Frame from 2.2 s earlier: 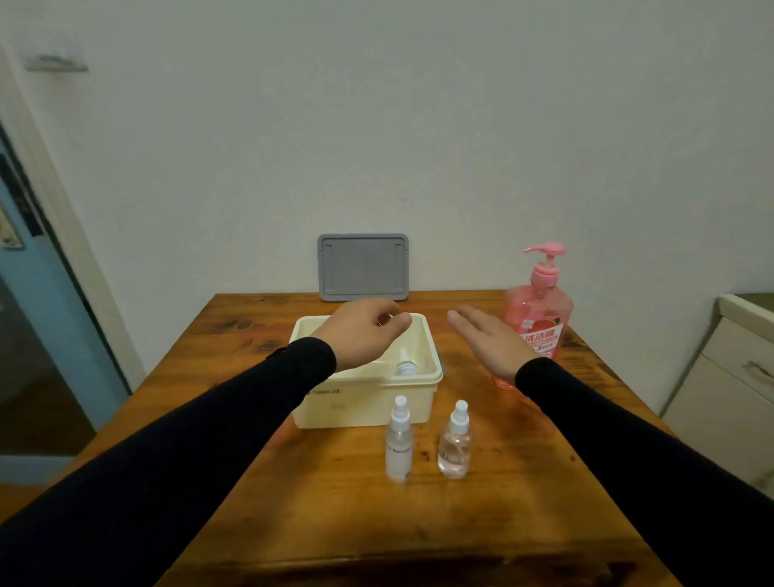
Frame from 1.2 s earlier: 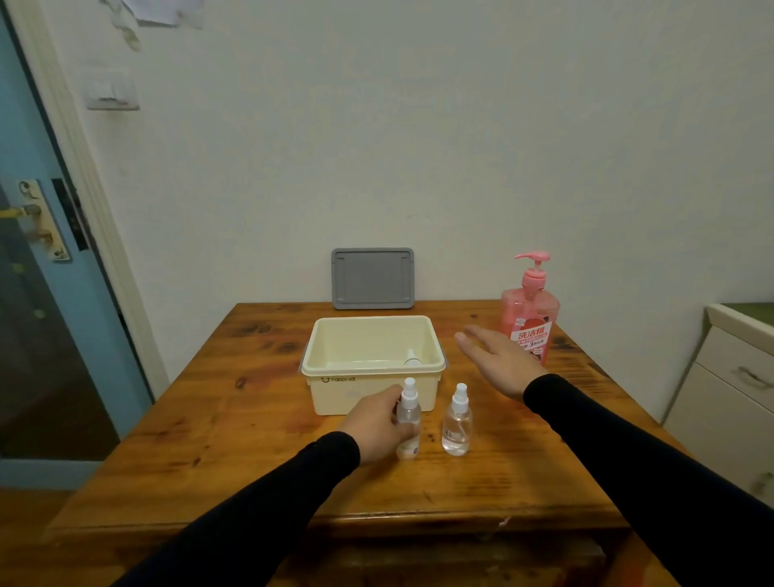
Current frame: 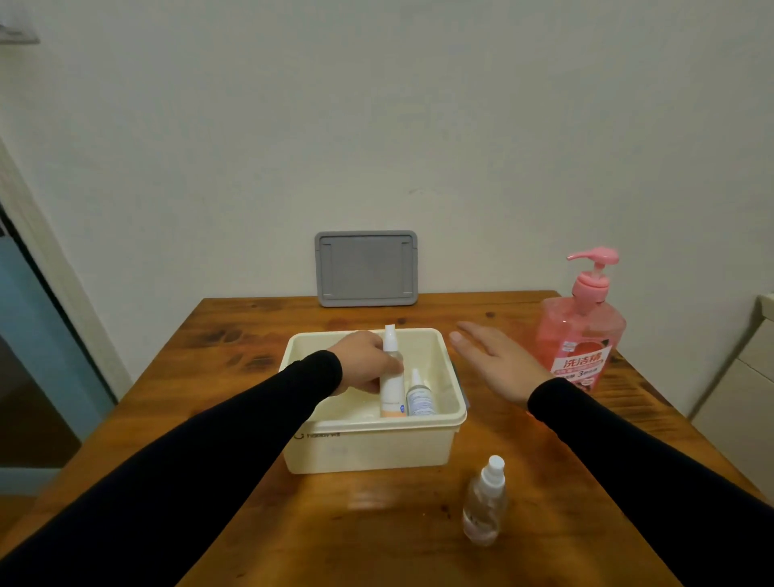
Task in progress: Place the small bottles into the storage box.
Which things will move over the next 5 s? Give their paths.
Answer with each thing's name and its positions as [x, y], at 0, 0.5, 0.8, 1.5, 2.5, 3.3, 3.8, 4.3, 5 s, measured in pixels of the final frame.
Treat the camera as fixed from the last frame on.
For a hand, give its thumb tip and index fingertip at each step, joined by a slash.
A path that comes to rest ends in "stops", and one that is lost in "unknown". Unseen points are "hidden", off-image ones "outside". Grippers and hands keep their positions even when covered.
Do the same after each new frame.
small white-labeled spray bottle: [392, 376] [397, 395] stops
small clear spray bottle: [485, 506] [485, 506] [485, 506] [485, 506] [485, 506] [489, 498] [415, 358] [367, 372] [373, 402]
left hand: [401, 365]/[398, 360] [403, 387]/[400, 387] [398, 387]/[399, 391] [386, 383]/[381, 388] [501, 468]/[480, 410] [515, 500]/[502, 481] [438, 361]/[422, 331] [377, 363]/[372, 355] [382, 396]/[375, 393]
right hand: [453, 333]/[456, 317] [447, 337]/[450, 324] [449, 339]/[450, 326] [454, 340]/[457, 328] [518, 393]/[518, 365] [530, 404]/[528, 374] [496, 367]/[498, 345] [456, 341]/[459, 326] [453, 342]/[455, 331]

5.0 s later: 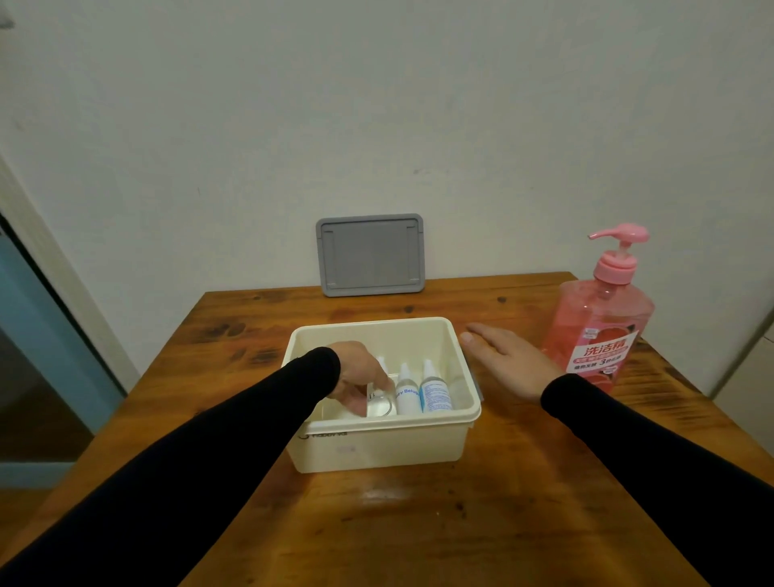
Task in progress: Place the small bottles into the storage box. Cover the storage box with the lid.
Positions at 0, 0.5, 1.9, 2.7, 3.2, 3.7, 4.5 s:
gray plastic lid: [371, 255] [371, 255] [371, 255] [364, 230] [364, 239] [364, 329] [371, 368]
left hand: [391, 390]/[383, 387] [383, 378]/[378, 383] [321, 253]/[308, 249] [318, 234]/[304, 222] [293, 230]/[295, 229] [285, 303]/[299, 310] [311, 354]/[297, 351]
right hand: [463, 333]/[465, 320] [466, 332]/[468, 320] [425, 235]/[430, 241] [423, 203]/[407, 210] [444, 197]/[419, 209] [454, 296]/[439, 289] [446, 340]/[428, 341]

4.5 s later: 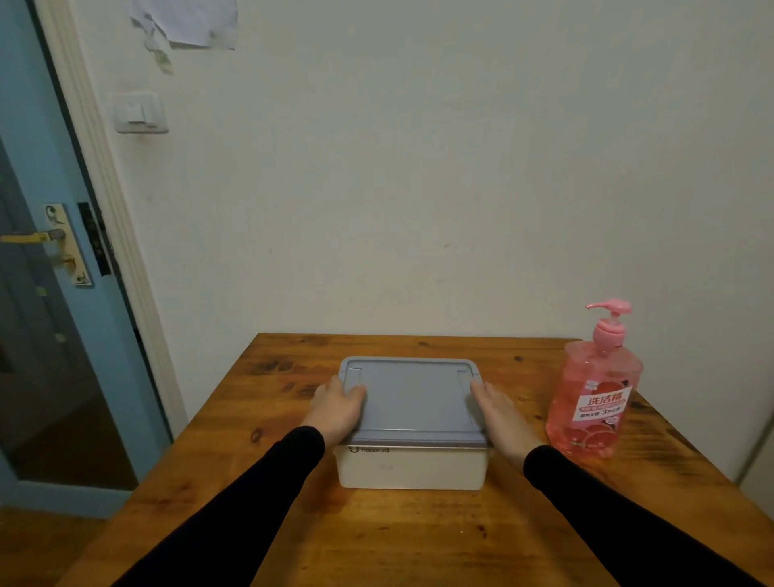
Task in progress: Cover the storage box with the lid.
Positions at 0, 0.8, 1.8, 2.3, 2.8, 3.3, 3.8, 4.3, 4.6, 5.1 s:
gray plastic lid: [410, 399] [409, 403] [412, 402] [411, 401] [411, 401] [413, 402] [410, 388] [409, 358] [408, 341] [407, 322]
cream storage box: [412, 461] [412, 461] [412, 461] [412, 461] [412, 461] [412, 460] [411, 448] [412, 417] [411, 397] [410, 371]
left hand: [363, 383]/[347, 383] [380, 392]/[369, 368] [360, 389]/[346, 404] [358, 388]/[347, 402] [356, 387]/[342, 384] [397, 457]/[355, 387] [385, 434]/[357, 375] [389, 395]/[362, 347] [391, 373]/[368, 333] [391, 350]/[370, 315]
right hand: [473, 379]/[457, 381] [436, 399]/[447, 369] [448, 392]/[469, 401] [451, 391]/[465, 402] [449, 390]/[475, 372] [441, 470]/[467, 390] [438, 443]/[460, 374] [433, 402]/[453, 348] [430, 380]/[449, 332] [425, 355]/[444, 315]

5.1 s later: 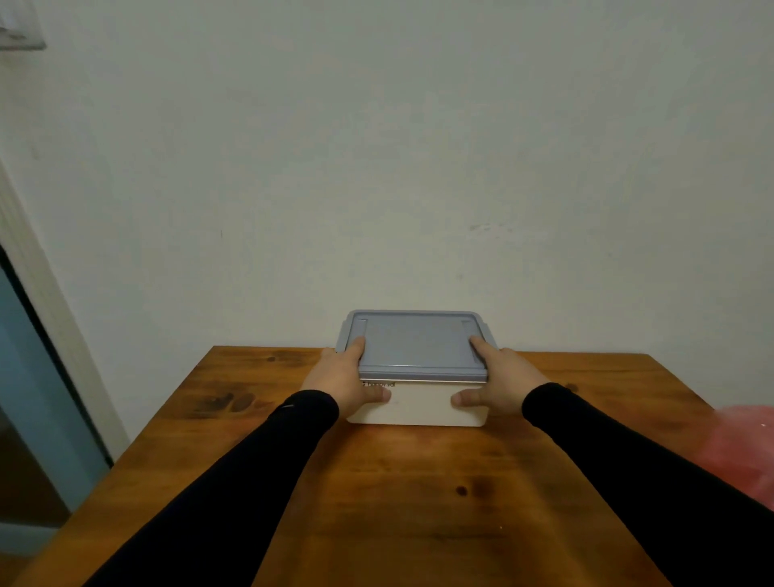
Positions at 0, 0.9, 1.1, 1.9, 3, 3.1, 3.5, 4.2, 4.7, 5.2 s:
gray plastic lid: [417, 343] [414, 328] stops
cream storage box: [418, 402] [415, 381] [415, 379] stops
pink pump soap bottle: [740, 454] [740, 454] [740, 454] [740, 454] [740, 454] [740, 454] [704, 449] [547, 325] [518, 307] [517, 307]
left hand: [394, 387]/[364, 331] [395, 368]/[366, 321] [396, 368]/[366, 323] [441, 388]/[399, 335] [539, 472]/[468, 395] [530, 467]/[463, 390] [476, 434]/[427, 377] [403, 330]/[379, 307] [407, 314]/[391, 294] [403, 316]/[386, 296]
right hand: [447, 397]/[471, 331] [441, 377]/[464, 319] [440, 377]/[465, 318] [547, 452]/[575, 357] [732, 485]/outside [723, 484]/outside [699, 460]/outside [522, 316]/[566, 284] [496, 298]/[534, 274] [493, 301]/[545, 262]

